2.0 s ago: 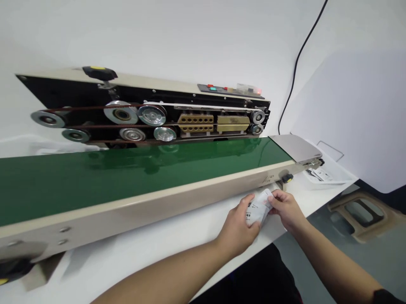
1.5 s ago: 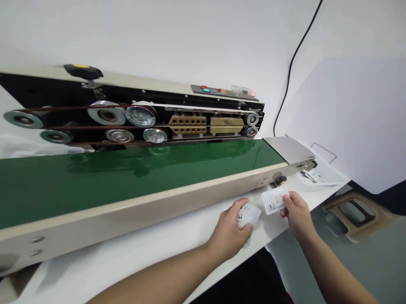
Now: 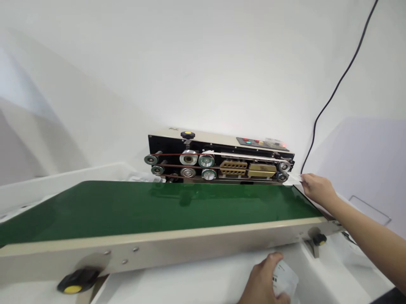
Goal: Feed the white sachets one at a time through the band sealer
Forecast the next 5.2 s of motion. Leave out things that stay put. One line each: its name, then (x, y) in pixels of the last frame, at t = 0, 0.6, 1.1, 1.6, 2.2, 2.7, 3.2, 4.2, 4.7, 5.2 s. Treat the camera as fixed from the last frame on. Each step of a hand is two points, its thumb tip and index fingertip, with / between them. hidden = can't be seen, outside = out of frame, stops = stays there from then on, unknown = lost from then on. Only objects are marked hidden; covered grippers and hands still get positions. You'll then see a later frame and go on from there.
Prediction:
white sachet: (295, 179) (286, 178) (277, 178) (263, 178) stops
white sachet: hidden hidden hidden hidden hidden (297, 265) (307, 275) (305, 176) (292, 178) (283, 178)
left hand: (280, 301)/(281, 257) (282, 300)/(283, 257) (281, 300)/(282, 256) (283, 303)/(285, 257) (287, 293)/(280, 251) (284, 290)/(281, 254) (280, 293)/(280, 256) (277, 292)/(276, 253) (277, 296)/(277, 253) (279, 295)/(278, 254)
right hand: (303, 181)/(302, 182) (293, 181)/(292, 181) (285, 186)/(285, 179) unknown

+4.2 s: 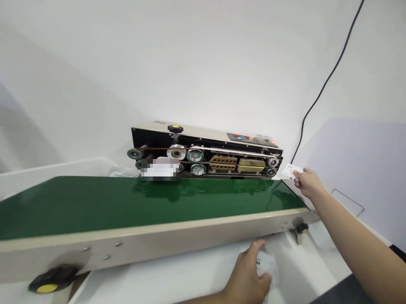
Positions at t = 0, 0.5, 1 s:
white sachet: (292, 171) (280, 173) (272, 173)
right hand: (293, 172)/(299, 166) (283, 174)/(286, 171) (277, 173)/(278, 172)

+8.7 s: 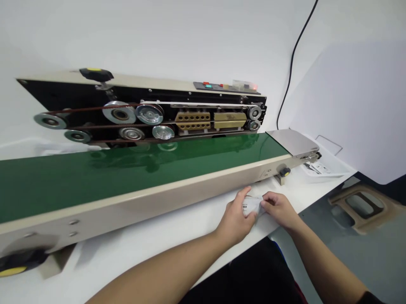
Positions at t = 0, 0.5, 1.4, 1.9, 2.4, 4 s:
white sachet: hidden hidden (269, 200) (318, 190) (283, 118) (54, 139)
left hand: (252, 212)/(250, 188) (252, 210)/(250, 192) (251, 210)/(249, 197) stops
right hand: (260, 202)/(262, 204) (262, 198)/(263, 202) (262, 204)/(262, 197) (310, 186)/(315, 182) (285, 126)/(285, 120) (289, 142)/(290, 138)

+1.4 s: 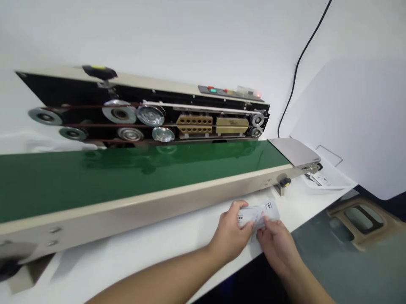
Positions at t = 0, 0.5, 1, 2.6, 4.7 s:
white sachet: (268, 212) (321, 206) (287, 129) (50, 139) (50, 139)
left hand: (250, 223)/(248, 209) (247, 228)/(247, 211) (247, 229)/(248, 211) (247, 233)/(248, 211) (249, 225)/(246, 205)
right hand: (261, 218)/(261, 209) (313, 202)/(318, 196) (287, 137)/(287, 131) (291, 154)/(293, 149) unknown

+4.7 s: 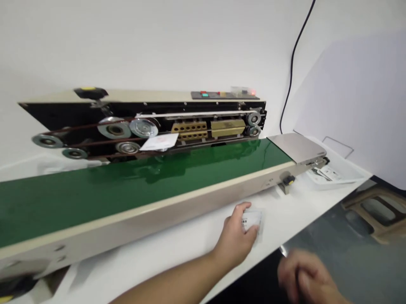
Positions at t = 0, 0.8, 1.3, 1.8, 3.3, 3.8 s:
white sachet: hidden (265, 211) (272, 221) (340, 178) (256, 132) (244, 134)
left hand: (253, 225)/(249, 205) (254, 223)/(251, 204) (257, 231)/(258, 212) (252, 235)/(256, 212) (259, 232)/(259, 211) (255, 237)/(258, 211)

